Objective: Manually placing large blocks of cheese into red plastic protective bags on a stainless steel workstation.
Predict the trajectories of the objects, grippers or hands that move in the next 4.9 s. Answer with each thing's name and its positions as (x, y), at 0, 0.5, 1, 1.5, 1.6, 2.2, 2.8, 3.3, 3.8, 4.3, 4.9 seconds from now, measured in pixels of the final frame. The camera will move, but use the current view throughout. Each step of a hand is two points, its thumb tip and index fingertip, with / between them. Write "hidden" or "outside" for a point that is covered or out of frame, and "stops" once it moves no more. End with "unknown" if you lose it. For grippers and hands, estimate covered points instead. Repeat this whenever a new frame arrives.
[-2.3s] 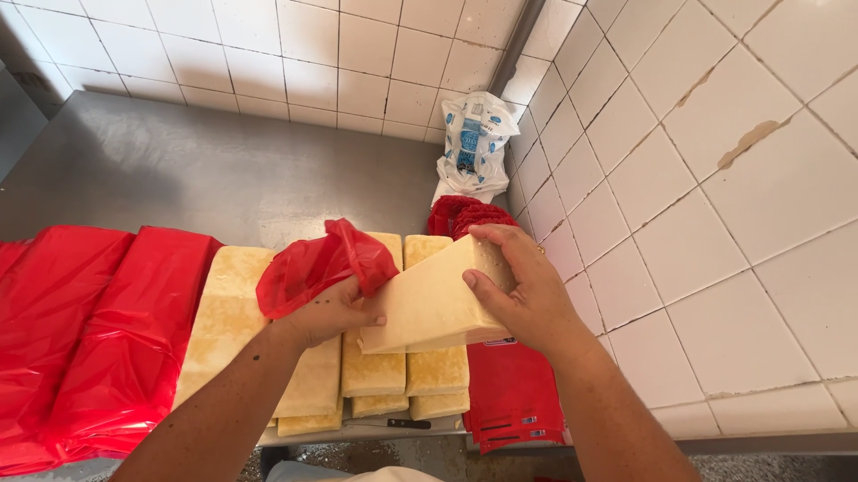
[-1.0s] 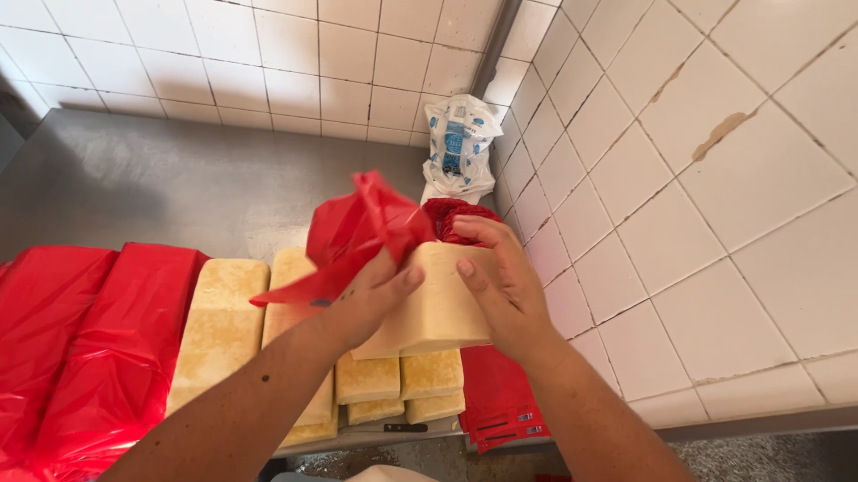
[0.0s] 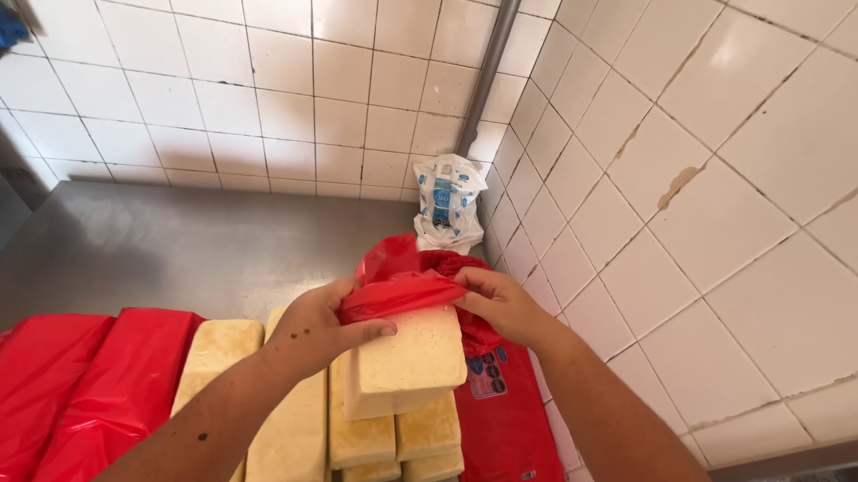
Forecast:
red plastic bag: (398, 284) (406, 290) (407, 289) (408, 289) (410, 290) (405, 287) (408, 290) (408, 303) (414, 321) (402, 318) (407, 336)
left hand: (399, 332)/(375, 312) (408, 333)/(386, 310) (406, 329)/(388, 309) (406, 324)/(387, 309) (406, 323)/(387, 309) (403, 322)/(384, 311) (403, 324)/(383, 314) (380, 379)/(368, 322) (367, 402)/(353, 384) (321, 411)/(336, 398) (401, 405)/(378, 333)
right hand: (450, 300)/(445, 303) (462, 315)/(467, 311) (459, 311)/(469, 304) (462, 305)/(457, 310) (462, 299)/(459, 304) (472, 313)/(458, 311) (490, 279)/(484, 268) (460, 398)/(461, 324) (442, 391)/(443, 375) (427, 399)/(428, 405) (397, 414)/(398, 381)

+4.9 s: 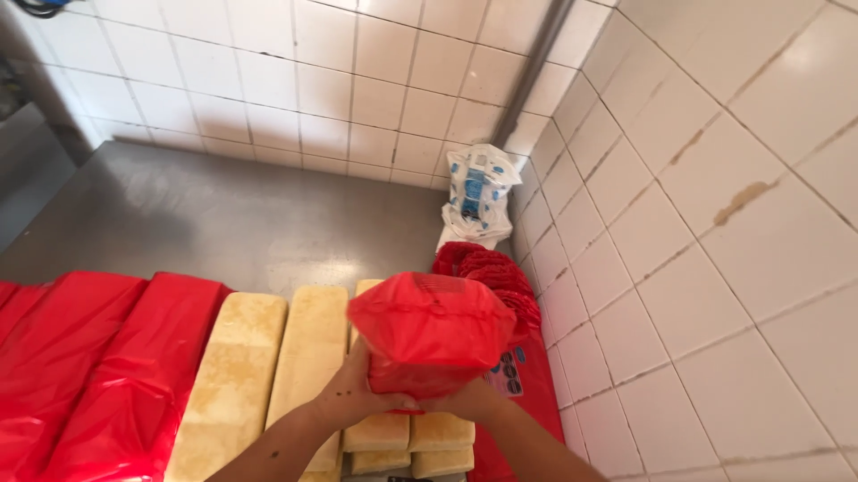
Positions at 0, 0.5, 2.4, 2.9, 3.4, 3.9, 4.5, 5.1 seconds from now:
pale yellow cheese block: (426, 348) (392, 352) hidden hidden hidden hidden hidden hidden
red plastic bag: (429, 332) (391, 338) hidden hidden hidden hidden hidden hidden
red plastic bag: (523, 382) (523, 382) (523, 382) (541, 409) (619, 437) (639, 475) outside (489, 434)
left hand: (419, 404)/(401, 326) (351, 406)/(342, 331) unknown
right hand: (411, 409)/(414, 376) (394, 423)/(399, 373) outside (496, 470)/(491, 459) (529, 418)/(528, 413) (513, 469)/outside outside/(515, 474) (501, 466)/(482, 470)

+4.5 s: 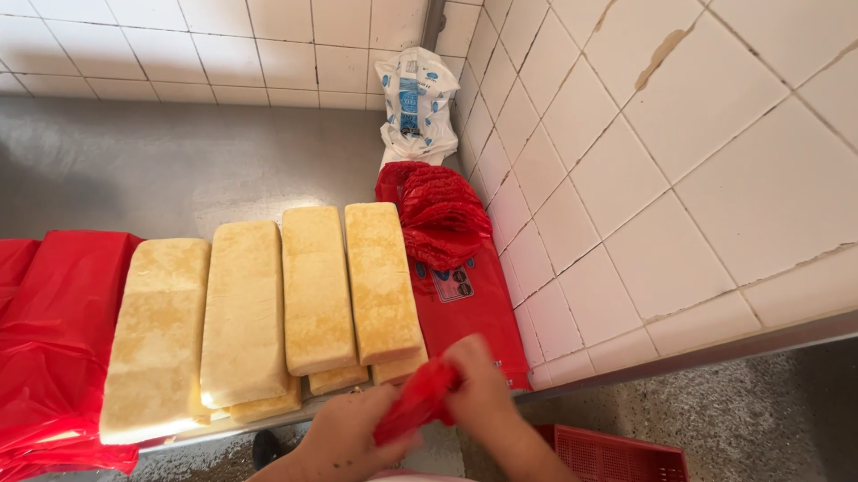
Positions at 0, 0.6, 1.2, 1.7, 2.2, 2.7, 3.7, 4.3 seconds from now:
yellow cheese block: (382, 281) (382, 281) (382, 281) (380, 277) (380, 331) (370, 273) (348, 255) (326, 260)
red plastic bag: (418, 399) (333, 345) (162, 272) (136, 300) (249, 285) (241, 240) (189, 244) (175, 256)
left hand: (413, 440)/(411, 388) (282, 403)/(307, 381) (267, 352)/(254, 334) (276, 357)/(251, 355) (360, 326)/(373, 312) (325, 236)/(352, 229) (313, 212)/(311, 196) (278, 214)/(281, 200)
right hand: (450, 385)/(441, 370) (425, 364)/(411, 371) (419, 271)/(421, 267) (388, 296)/(412, 284) (416, 399)/(427, 314) (377, 325)/(409, 236) (358, 298)/(394, 230) (359, 355)/(376, 262)

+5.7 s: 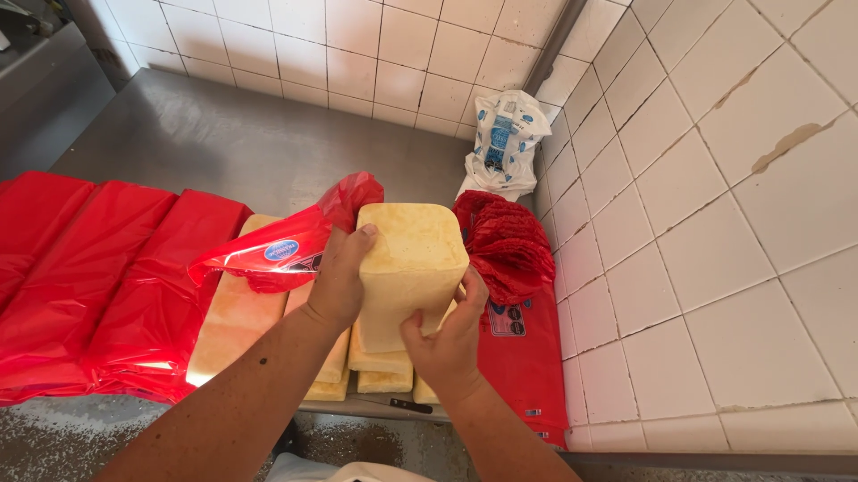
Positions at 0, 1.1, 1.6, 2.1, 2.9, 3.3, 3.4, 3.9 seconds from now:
yellow cheese block: (406, 272) (399, 273) (382, 271) (333, 281) (428, 334) (424, 320) (423, 314) (411, 290)
red plastic bag: (288, 245) (300, 238) (294, 230) (293, 209) (443, 239) (431, 263) (432, 264) (420, 264)
left hand: (379, 230)/(378, 206) (368, 226)/(378, 216) (344, 226)/(366, 216) (269, 256)/(294, 231) (404, 334)/(412, 282) (390, 337)/(382, 300) (383, 319)/(374, 308) (339, 367)/(358, 353)
right hand: (417, 318)/(466, 268) (404, 342)/(436, 311) (435, 408)/(449, 429) outside/(468, 473) (479, 246)/(490, 228) (482, 345)/(477, 303) (480, 326)/(488, 318) (436, 367)/(420, 354)

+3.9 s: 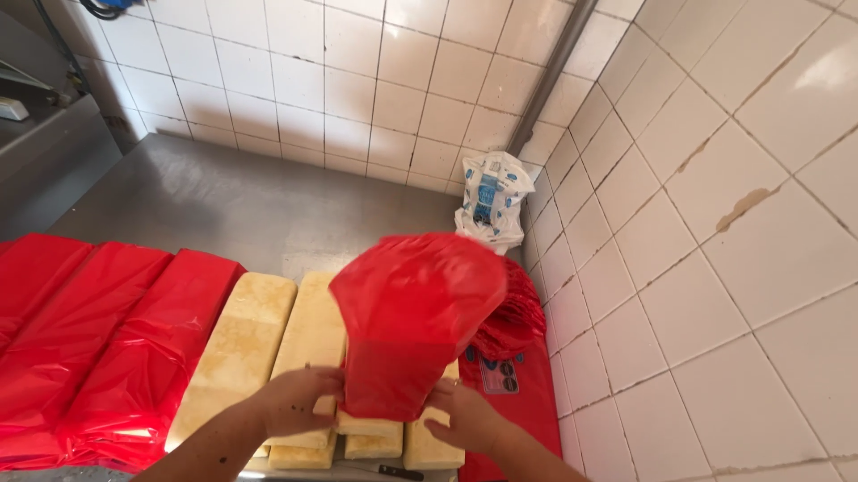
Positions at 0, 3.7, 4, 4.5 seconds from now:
red plastic bag: (516, 395) (531, 385) (483, 393) (486, 399)
left hand: (332, 423)/(351, 407) (290, 447)/(297, 413) (427, 475)/(429, 399) (413, 455)/(408, 464)
right hand: (430, 421)/(414, 407) (549, 404)/(542, 404) (463, 415)/(463, 407) (499, 426)/(504, 417)

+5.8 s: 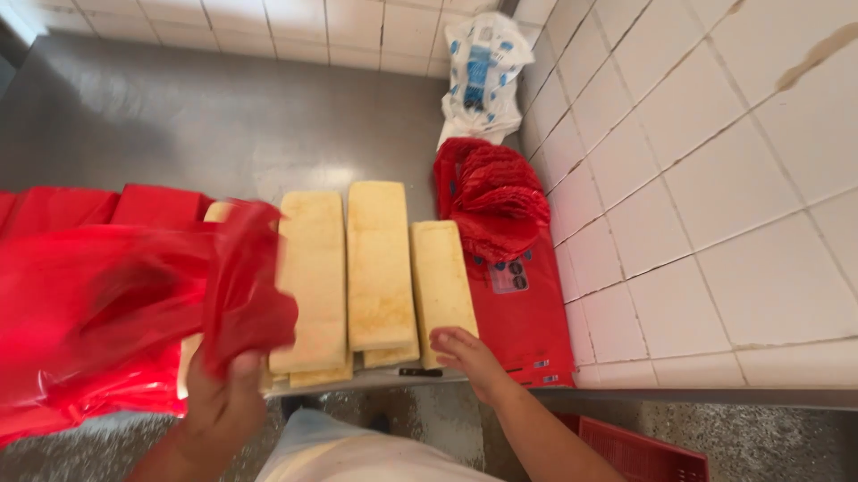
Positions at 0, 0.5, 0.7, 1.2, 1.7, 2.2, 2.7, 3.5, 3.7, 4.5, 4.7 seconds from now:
yellow cheese block: (379, 265) (369, 261) (359, 257) (367, 319) (414, 272) (420, 273) (411, 264) (417, 264) stops
red plastic bag: (161, 301) (113, 354) (108, 345) (206, 339) (258, 252) (261, 260) (247, 286) (259, 285) (259, 284) stops
left hand: (250, 354)/(269, 324) (266, 335)/(243, 314) (261, 333)/(241, 307) (341, 396)/(365, 307) (403, 201)/(388, 192) (405, 200)/(383, 195) (384, 199)/(366, 200) (395, 204)/(379, 202) (393, 201)/(379, 199) (399, 203)/(386, 200) (400, 202)/(387, 200)
right hand: (441, 336)/(432, 334) (415, 294)/(411, 289) (406, 282)/(409, 284) (428, 325)/(387, 344) (498, 358)/(479, 360) (434, 374)/(461, 322) (392, 331)/(449, 290) (395, 334)/(452, 293) (412, 339)/(452, 293) (448, 376)/(451, 381) (438, 373)/(451, 353)

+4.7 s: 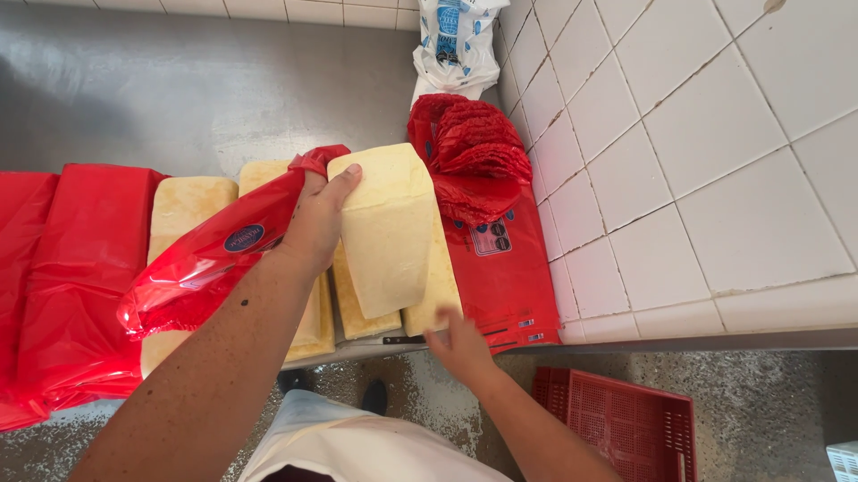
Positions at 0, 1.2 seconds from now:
right hand: (423, 337)/(436, 316) (396, 310)/(432, 261)

